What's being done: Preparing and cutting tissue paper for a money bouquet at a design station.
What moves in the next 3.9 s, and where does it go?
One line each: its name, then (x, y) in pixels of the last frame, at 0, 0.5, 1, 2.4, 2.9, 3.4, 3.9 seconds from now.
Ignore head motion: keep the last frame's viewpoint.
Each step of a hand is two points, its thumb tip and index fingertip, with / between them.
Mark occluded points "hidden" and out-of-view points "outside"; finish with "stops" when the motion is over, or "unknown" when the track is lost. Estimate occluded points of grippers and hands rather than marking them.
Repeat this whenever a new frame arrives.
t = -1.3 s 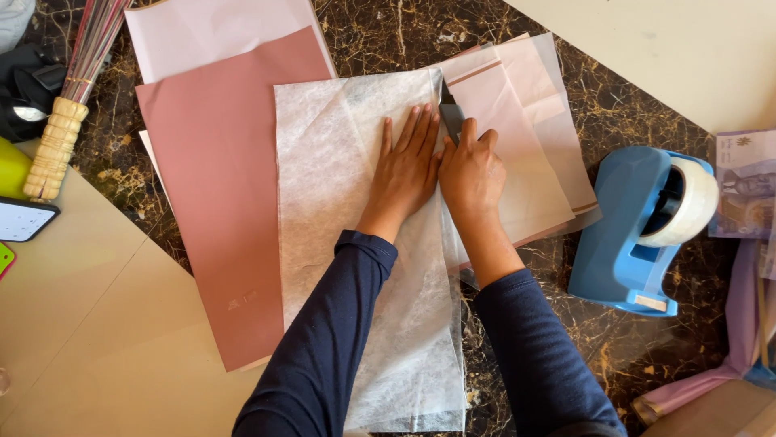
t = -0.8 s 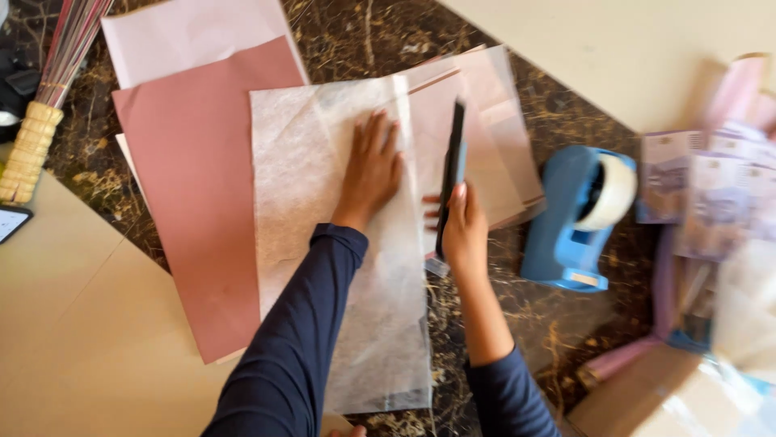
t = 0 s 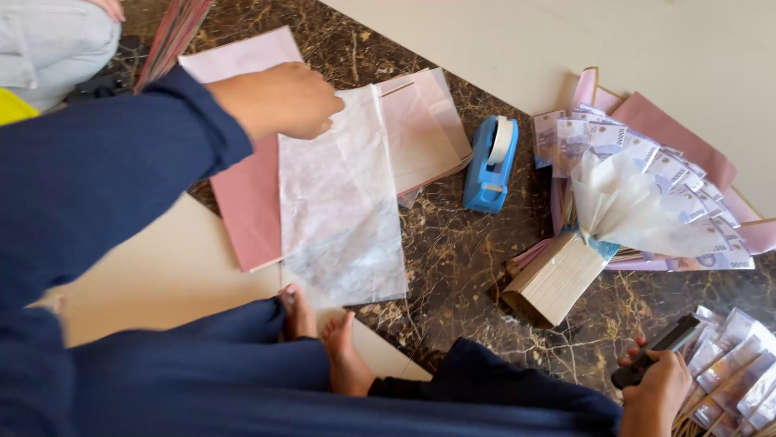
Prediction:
black utility knife: (657, 350) (616, 343) (590, 325) stops
white translucent tissue sheet: (341, 197) (340, 193) (344, 190) (227, 195) stops
white translucent tissue sheet: hidden hidden hidden (391, 225) (397, 222) (385, 194) (380, 208)
left hand: (325, 122)/(321, 116) (302, 231)/(283, 224) (298, 225)/(287, 226) (229, 237)/(224, 217) (350, 259)/(362, 242) (338, 248)/(327, 259) (316, 242)/(317, 248)
right hand: (646, 356)/(658, 358) (624, 338)/(638, 345) (607, 334)/(629, 336) (448, 296)/(447, 281) (457, 215)/(449, 191) (418, 171)/(436, 156) (430, 263)/(440, 264)

